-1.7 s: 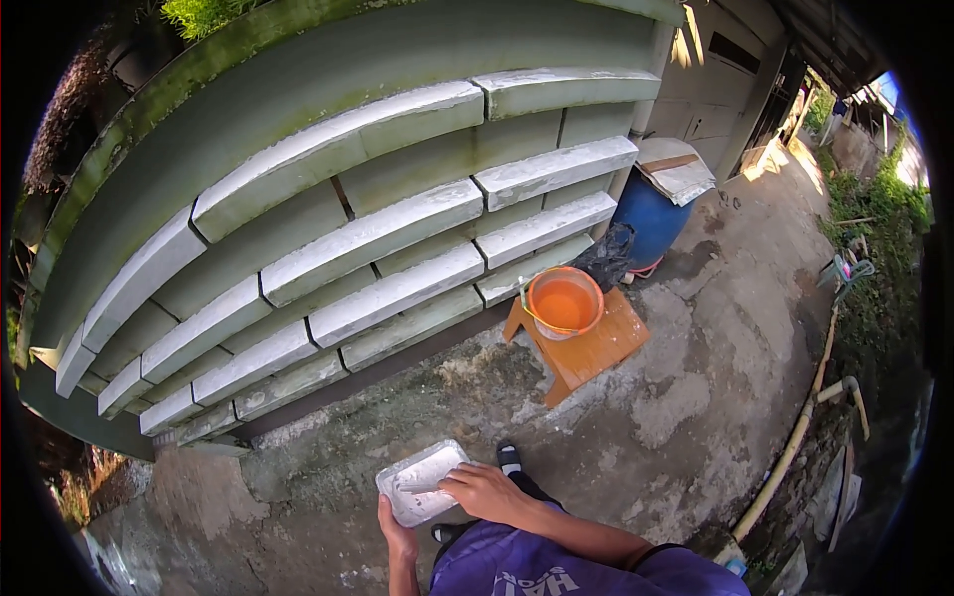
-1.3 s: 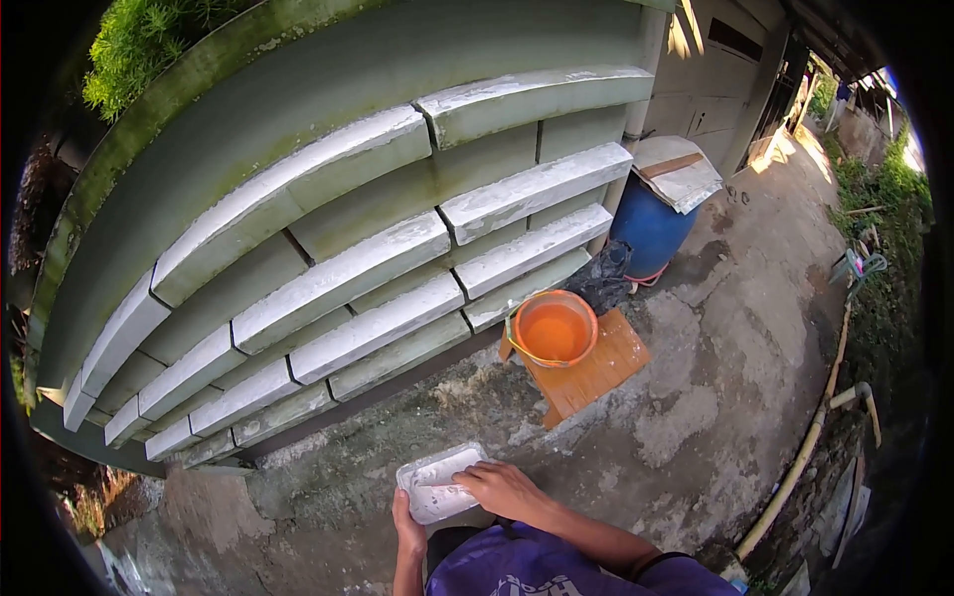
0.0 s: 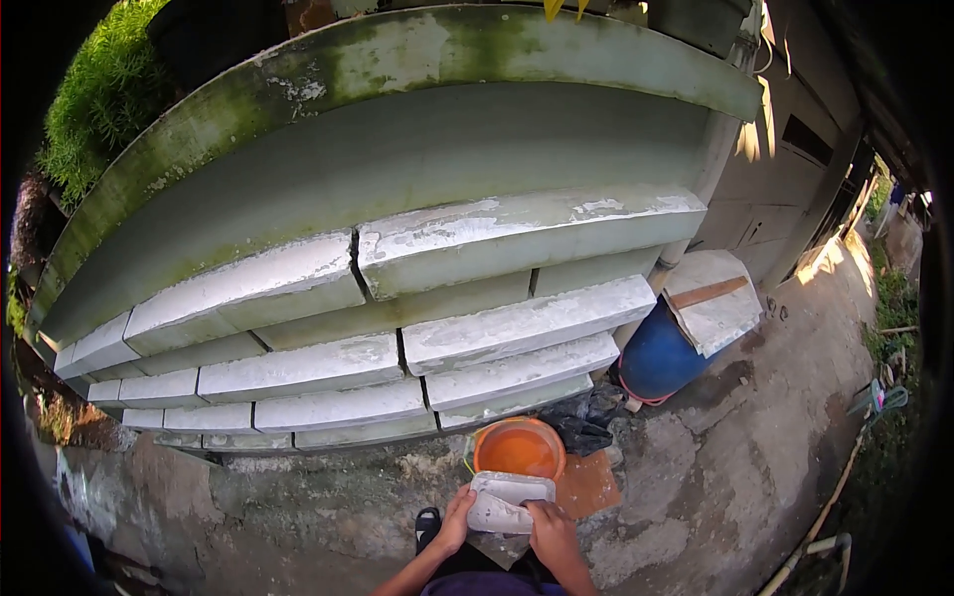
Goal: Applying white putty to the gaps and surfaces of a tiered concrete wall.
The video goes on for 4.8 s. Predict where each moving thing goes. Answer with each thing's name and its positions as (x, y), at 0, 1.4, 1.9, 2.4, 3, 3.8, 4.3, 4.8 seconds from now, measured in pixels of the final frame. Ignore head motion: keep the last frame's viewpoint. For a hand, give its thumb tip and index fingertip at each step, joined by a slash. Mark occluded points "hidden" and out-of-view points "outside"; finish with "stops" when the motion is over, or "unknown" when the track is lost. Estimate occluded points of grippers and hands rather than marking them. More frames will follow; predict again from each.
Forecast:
clear plastic tub of white putty: (510, 502) (469, 479) (491, 466) (494, 467) (485, 466) (477, 462) (481, 478) (443, 493)
red plastic putty scraper: (511, 501) (504, 463) (511, 471) (496, 460) (486, 465) (484, 450) (507, 427) (430, 250)
left hand: (468, 493)/(477, 485) (428, 479)/(441, 468) (442, 463)/(454, 451) (442, 464)/(458, 451) (434, 470)/(447, 455) (420, 466)/(440, 454) (421, 480)/(445, 468) (388, 506)/(411, 491)
right hand: (533, 522)/(526, 507) (523, 473)/(528, 457) (536, 491)/(534, 473) (532, 468)/(513, 457) (522, 466)/(505, 457) (521, 450)/(507, 439) (531, 427)/(525, 410) (510, 288)/(470, 258)

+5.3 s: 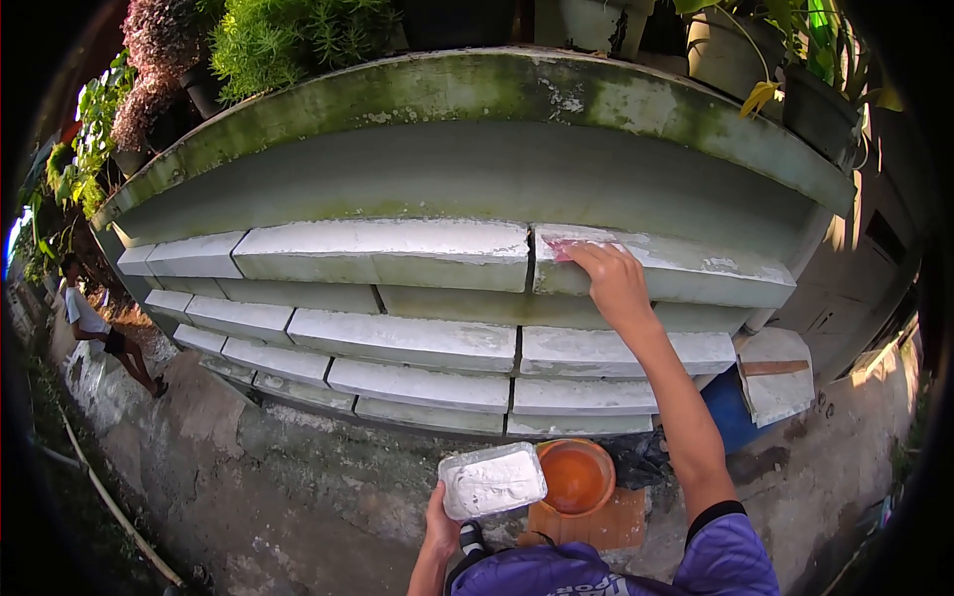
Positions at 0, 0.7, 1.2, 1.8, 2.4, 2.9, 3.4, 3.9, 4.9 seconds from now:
clear plastic tub of white putty: (492, 481) (491, 491) (484, 490) (498, 486) (504, 479) (502, 478) (538, 475) (556, 477) (563, 479)
red plastic putty scraper: (574, 247) (577, 265) (587, 257) (586, 236) (582, 256) (569, 269) (559, 444) (569, 455) (566, 468)
left hand: (436, 481)/(460, 473) (439, 488)/(463, 482) (435, 491)/(457, 484) (445, 488)/(467, 480) (452, 481)/(473, 472) (449, 484)/(471, 472) (484, 469)/(500, 461) (504, 465)/(522, 461) (518, 465)/(522, 462)
right hand: (593, 267)/(570, 252) (604, 278)/(577, 259) (618, 278)/(595, 258) (607, 259)/(587, 242) (604, 276)/(584, 261) (599, 290)/(578, 270) (578, 441)/(555, 410) (591, 453)/(567, 423) (587, 458)/(563, 433)

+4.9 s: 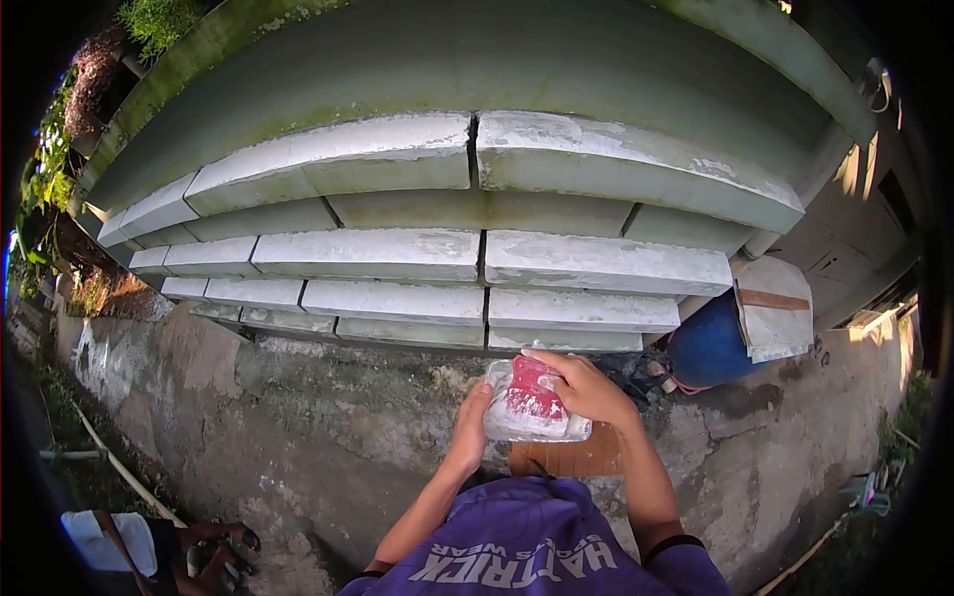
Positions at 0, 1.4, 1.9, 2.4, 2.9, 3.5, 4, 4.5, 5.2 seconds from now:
clear plastic tub of white putty: (534, 404) (516, 383) (517, 375) (519, 369) (506, 374) (494, 382) (488, 383) stops
red plastic putty scraper: (534, 392) (553, 369) (645, 246) (645, 94) (604, 132) (602, 138) (592, 154) (627, 172) (630, 140)
left hand: (482, 387)/(491, 381) (454, 382)/(478, 370) unknown
right hand: (558, 382)/(531, 352) (573, 362)/(568, 347) (667, 262)/(670, 239) (682, 122)/(678, 92) (627, 155)/(612, 140) (632, 162)/(608, 143) (629, 181)/(594, 158) (660, 202)/(628, 172) (654, 174)/(634, 148)

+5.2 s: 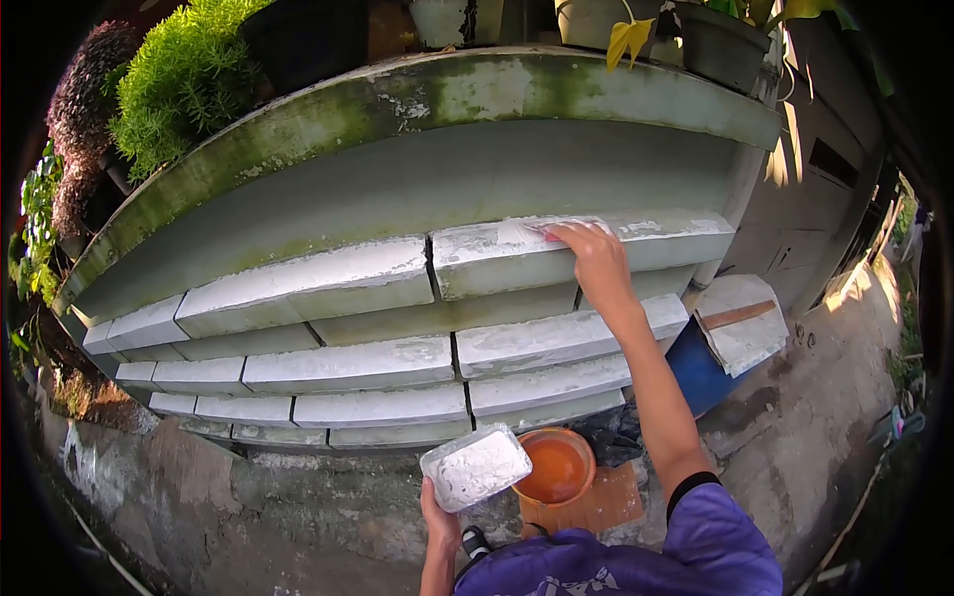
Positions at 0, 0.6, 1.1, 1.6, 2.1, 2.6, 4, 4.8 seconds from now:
clear plastic tub of white putty: (475, 466) (474, 466) (465, 472) (464, 475) (466, 481) (469, 489) (504, 485) (500, 491)
red plastic putty scraper: (556, 231) (522, 256) (490, 258) (479, 274) (479, 273) (580, 255) (602, 221) (604, 254)
left hand: (421, 480)/(441, 465) (419, 479)/(438, 463) (412, 484)/(433, 470) (411, 488)/(432, 473) (411, 494)/(432, 478) (416, 496)/(436, 481) (450, 498)/(467, 485) (448, 501)/(465, 488)
right hand: (581, 254)/(560, 237) (533, 281)/(510, 261) (505, 283)/(481, 263) (496, 295)/(472, 277) (493, 290)/(475, 272) (602, 268)/(580, 252) (618, 244)/(602, 232) (624, 272)/(606, 255)

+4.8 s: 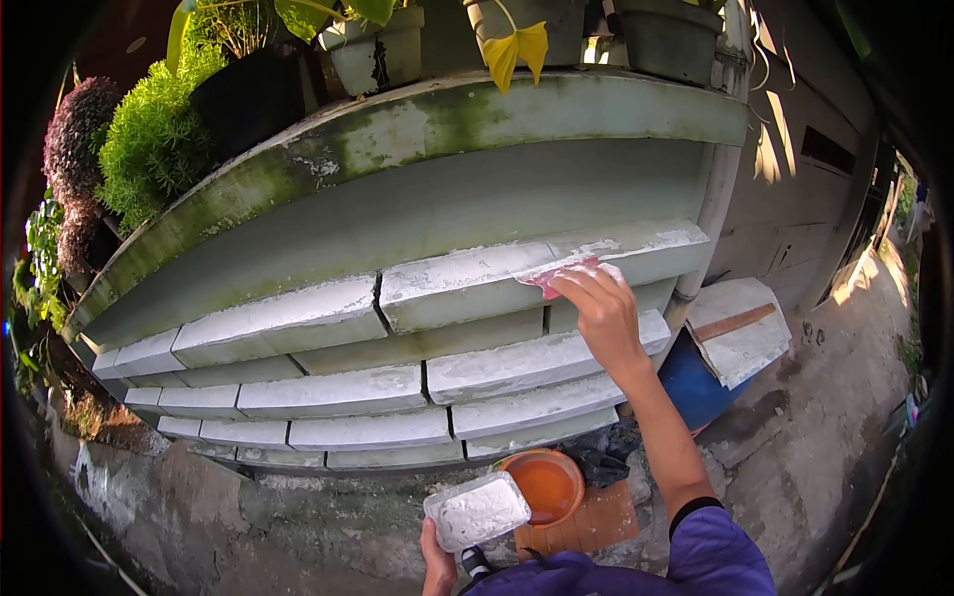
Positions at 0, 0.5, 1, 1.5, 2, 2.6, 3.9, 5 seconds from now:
clear plastic tub of white putty: (475, 511) (471, 511) (475, 511) (480, 511) (486, 506) (488, 505) (469, 502) (508, 487)
red plastic putty scraper: (555, 277) (548, 270) (557, 247) (570, 239) (551, 246) (543, 262) (447, 477) (541, 460)
left hand: (423, 519)/(443, 507) (418, 520)/(439, 508) (420, 522)/(442, 508) (426, 518)/(447, 508) (432, 514)/(455, 502) (435, 514)/(457, 502) (422, 491)/(444, 482) (449, 486)/(472, 478)
right hand: (579, 295)/(555, 279) (564, 297)/(541, 280) (572, 269)/(555, 255) (590, 266)/(568, 247) (567, 263)/(546, 245) (554, 291)/(540, 274) (473, 477)/(442, 444) (552, 446)/(548, 427)

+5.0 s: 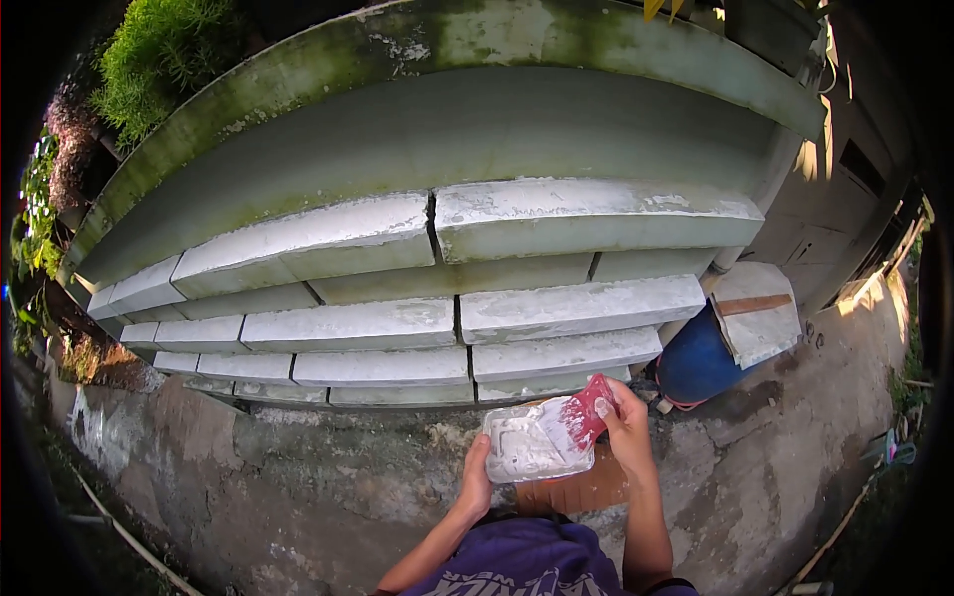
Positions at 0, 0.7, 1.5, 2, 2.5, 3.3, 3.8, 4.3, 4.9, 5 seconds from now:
clear plastic tub of white putty: (537, 441) (518, 442) (502, 439) (507, 437) (501, 440) (505, 442) (506, 440) (512, 437) (514, 437) hidden
red plastic putty scraper: (581, 416) (702, 249) (651, 179) (629, 178) (684, 199) (681, 186) (707, 189) (697, 196) (689, 186) (667, 185)
left hand: (476, 436)/(497, 429) (459, 450)/(480, 435) (444, 448)/(465, 432) (450, 444)/(470, 429) (444, 448)/(465, 433) (450, 448)/(470, 435) (450, 448)/(469, 434) (456, 443)/(476, 430) (458, 445)/(477, 429) unknown
right hand: (595, 403)/(592, 381) (724, 247)/(724, 225) (676, 184)/(662, 168) (652, 184)/(637, 171) (711, 209)/(705, 193) (710, 204)/(703, 187) (733, 201)/(727, 184) (726, 206)/(721, 189) (709, 203)/(699, 190) (700, 198)/(690, 183)

